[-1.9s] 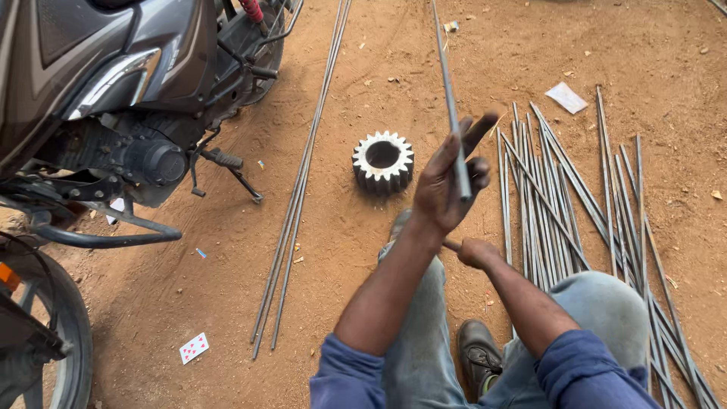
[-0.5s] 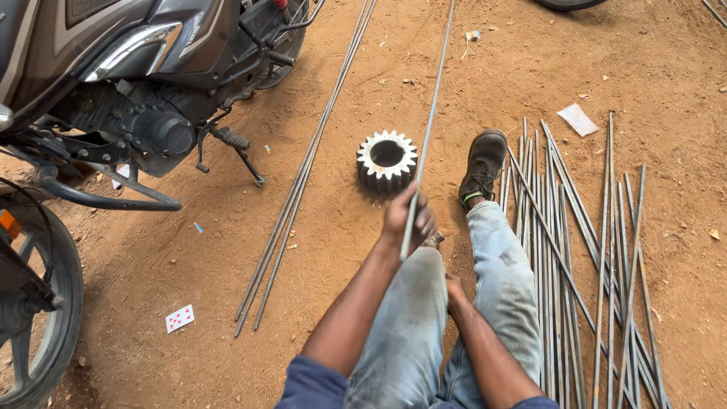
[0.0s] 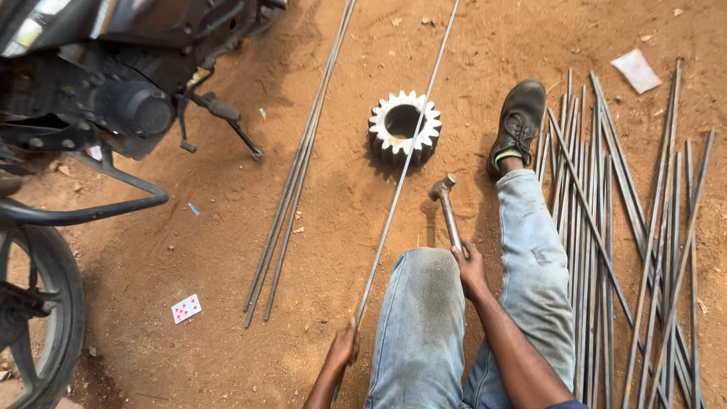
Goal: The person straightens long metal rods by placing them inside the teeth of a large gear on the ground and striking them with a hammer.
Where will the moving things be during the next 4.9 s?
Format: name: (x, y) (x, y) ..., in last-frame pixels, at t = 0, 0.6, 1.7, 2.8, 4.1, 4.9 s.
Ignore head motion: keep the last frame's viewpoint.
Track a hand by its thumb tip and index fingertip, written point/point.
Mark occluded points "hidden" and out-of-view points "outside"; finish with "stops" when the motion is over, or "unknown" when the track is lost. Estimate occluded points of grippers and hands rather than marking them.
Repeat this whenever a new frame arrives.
long square metal rod: (406, 170) (428, 113) (411, 145) (419, 130) (582, 83) (417, 128)
metal hammer: (448, 212) (448, 232) (445, 117) (442, 160) (439, 161) (448, 158)
left hand: (352, 311)/(359, 334) (407, 187)/(407, 190) (370, 266)/(375, 273) (376, 274)/(379, 281) (581, 131)/(605, 132) (387, 246)/(388, 257)
right hand: (453, 248)/(461, 241) (447, 267)/(446, 266) (456, 161)/(458, 158) (452, 190)/(453, 196) (449, 193)/(449, 197) (455, 191)/(448, 207)

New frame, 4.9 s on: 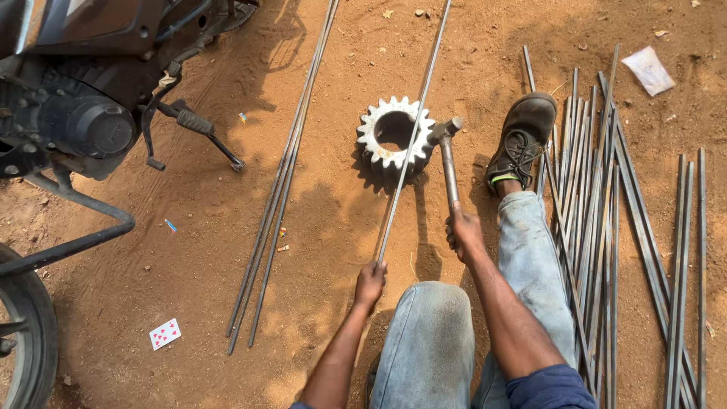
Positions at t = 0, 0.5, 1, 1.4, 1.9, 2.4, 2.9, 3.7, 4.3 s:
long square metal rod: (415, 133) (422, 115) (426, 102) (433, 88) (470, 115) (638, 123) (650, 122) (415, 157) (411, 173)
metal hammer: (449, 168) (471, 127) (466, 125) (453, 169) (453, 176) (447, 171) (449, 175) (465, 156) (455, 159)
left hand: (383, 262)/(384, 273) (398, 216)/(396, 223) (410, 180)/(410, 190) (411, 176)/(409, 182) (449, 211)/(461, 226) (628, 162)/(661, 194) (650, 165)/(710, 189) (378, 305)/(380, 311) (366, 341)/(368, 345)
right hand: (456, 205)/(449, 222) (476, 185)/(470, 193) (474, 173)/(470, 181) (472, 204)/(476, 212) (466, 209)/(469, 216) (469, 219)/(468, 226) (466, 214)/(465, 225) (478, 204)/(471, 218) (465, 197)/(472, 201)

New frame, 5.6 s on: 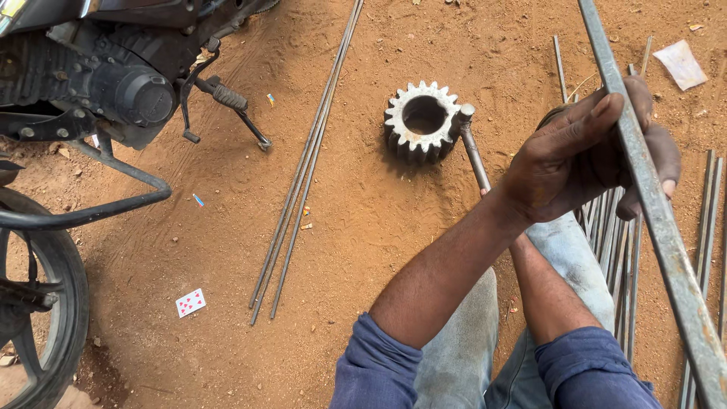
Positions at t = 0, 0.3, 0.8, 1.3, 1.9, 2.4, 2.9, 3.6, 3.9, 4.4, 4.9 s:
long square metal rod: (645, 182) (575, 178) (427, 145) (423, 166) (418, 181) (426, 180) (580, 202) (681, 179) (551, 186) (427, 167) (430, 163)
metal hammer: (473, 153) (470, 147) (483, 145) (470, 129) (467, 142) (471, 160) (475, 152) (477, 152) (473, 143) (482, 157) (483, 162)
left hand: (596, 104)/(644, 123) (557, 126)/(593, 154) (388, 270)/(389, 277) (360, 317)/(362, 321) (348, 357)/(352, 368) (413, 233)/(419, 240) (570, 101)/(595, 133) (624, 52)/(659, 84) (536, 125)/(564, 139) (361, 335)/(363, 346) (419, 183)/(419, 190)
right hand: (485, 190)/(477, 188) (481, 192)/(475, 196) (491, 177)/(482, 196) (483, 167)/(485, 172) (481, 181)/(482, 185) (482, 193)/(480, 208) (482, 203)/(480, 202) (484, 197)/(481, 202) (485, 190)/(483, 197) (494, 187)/(493, 202) (489, 205)/(498, 209)

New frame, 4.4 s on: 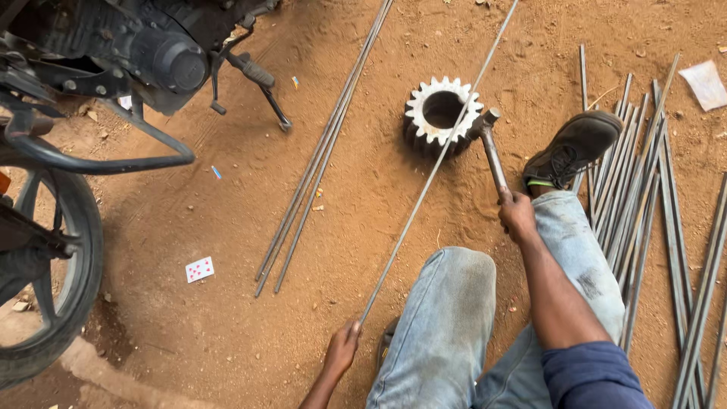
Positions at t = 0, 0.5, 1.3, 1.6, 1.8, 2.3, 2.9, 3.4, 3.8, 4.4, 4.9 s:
long square metal rod: (437, 165) (441, 161) (436, 169) (434, 170) (432, 171) (405, 150) (458, 159) (401, 186) (409, 197) (416, 199) (445, 150)
metal hammer: (493, 158) (494, 163) (495, 129) (508, 112) (495, 141) (479, 159) (484, 153) (489, 149) (498, 113) (487, 140) (488, 158)
left hand: (359, 323)/(360, 334) (428, 180)/(427, 187) (415, 205)/(418, 211) (403, 228)/(404, 236) (399, 234)/(400, 240) (397, 153)/(388, 160) (495, 103)/(486, 101) (366, 239)/(366, 237) (350, 294)/(352, 283) (326, 350)/(330, 336) (419, 204)/(417, 189)
right hand: (502, 189)/(499, 204) (496, 205)/(504, 210) (500, 171)/(498, 176) (507, 161)/(502, 164) (500, 180)/(497, 190) (488, 193)/(488, 203) (488, 187)/(481, 205) (499, 184)/(490, 204) (502, 157)/(494, 168) (500, 174)/(496, 188) (493, 191)/(495, 212)

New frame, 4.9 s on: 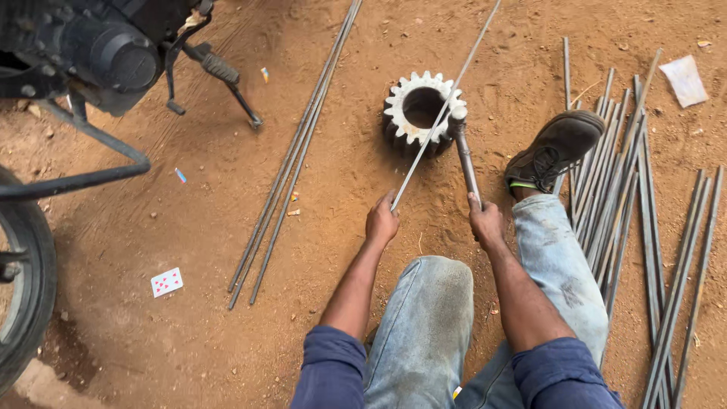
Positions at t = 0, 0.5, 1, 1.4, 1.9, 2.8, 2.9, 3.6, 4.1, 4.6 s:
long square metal rod: (423, 150) (437, 140) (573, 178) outside outside (409, 172) (408, 180) (401, 190) (434, 154) outside
metal hammer: (466, 159) (466, 155) (465, 156) (467, 155) (466, 155) (474, 158) (482, 151) (477, 145) (468, 158) (466, 157)
left hand: (396, 206)/(393, 189) (379, 250)/(383, 256) (544, 246)/(558, 264) outside outside (321, 348)/(315, 344) (317, 362)/(310, 356) (298, 381)/(295, 381) (395, 247)/(397, 252) outside
right hand: (471, 194)/(472, 214) (469, 189)/(466, 209) (472, 189)/(468, 209) (472, 192)/(467, 209) (470, 192)/(466, 210) (480, 187)/(466, 210) (485, 185)/(472, 206) (478, 187)/(477, 194) (472, 195)/(466, 208) (470, 197)/(462, 209)

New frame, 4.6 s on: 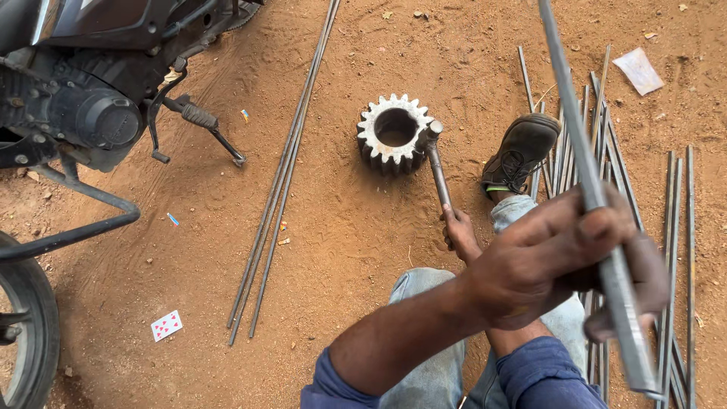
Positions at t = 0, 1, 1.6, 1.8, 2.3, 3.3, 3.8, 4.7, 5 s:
long square metal rod: (593, 193) (439, 167) (388, 207) (389, 208) (396, 181) (628, 174) (657, 154) (396, 140) (393, 182)
metal hammer: (437, 170) (442, 183) (451, 134) (447, 132) (441, 168) (435, 170) (437, 170) (438, 170) (451, 159)
left hand: (597, 219)/(611, 248) (435, 225)/(441, 228) (329, 405)/(327, 405) (324, 407)/(322, 407) (347, 352)/(343, 352) (611, 191)/(632, 211) (639, 158)/(677, 197) (364, 272)/(361, 282) (348, 357)/(342, 359)
right hand: (447, 208)/(441, 220) (451, 203)/(446, 220) (457, 184)/(451, 193) (453, 178)/(451, 182) (452, 205)/(460, 206) (444, 204)/(445, 215) (447, 206)/(447, 215) (450, 204)/(446, 223) (464, 193)/(455, 213)

